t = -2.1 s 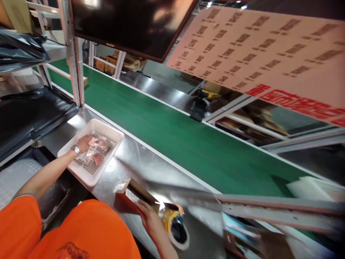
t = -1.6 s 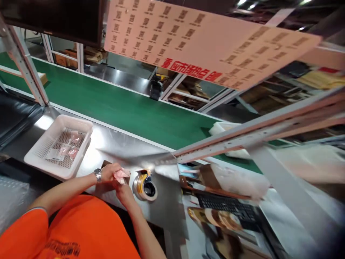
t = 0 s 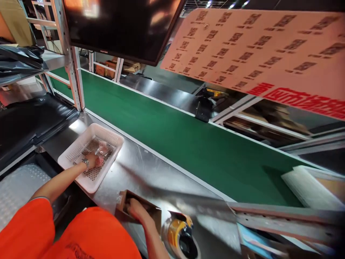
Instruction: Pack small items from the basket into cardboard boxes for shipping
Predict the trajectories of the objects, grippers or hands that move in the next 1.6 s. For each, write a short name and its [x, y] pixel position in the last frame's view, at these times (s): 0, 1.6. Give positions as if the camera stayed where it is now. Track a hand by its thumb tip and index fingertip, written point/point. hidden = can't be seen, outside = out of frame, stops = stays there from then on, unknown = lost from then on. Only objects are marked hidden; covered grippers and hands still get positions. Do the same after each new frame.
pink item in clear bag: [102, 150] [94, 158]

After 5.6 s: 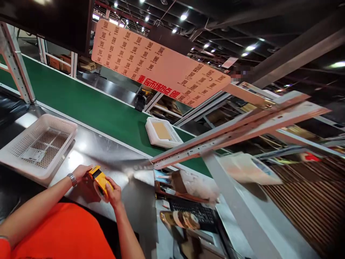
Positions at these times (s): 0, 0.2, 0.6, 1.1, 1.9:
left hand: [97, 165]/[93, 173] [91, 168]/[89, 168] [90, 168]/[88, 165] unknown
right hand: [106, 182]/[104, 179] [100, 185]/[101, 176] [99, 185]/[101, 175] [98, 189]/[99, 180] [99, 188]/[99, 178]

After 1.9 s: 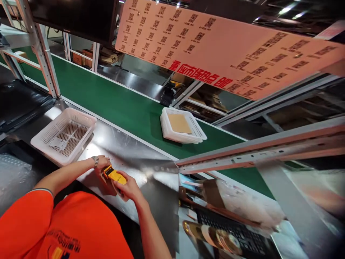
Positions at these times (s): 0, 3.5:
small cardboard box: [107, 178] [124, 172]
yellow tape dispenser: [116, 179] [147, 192]
right hand: [115, 183]/[115, 173] [105, 183]/[103, 180]

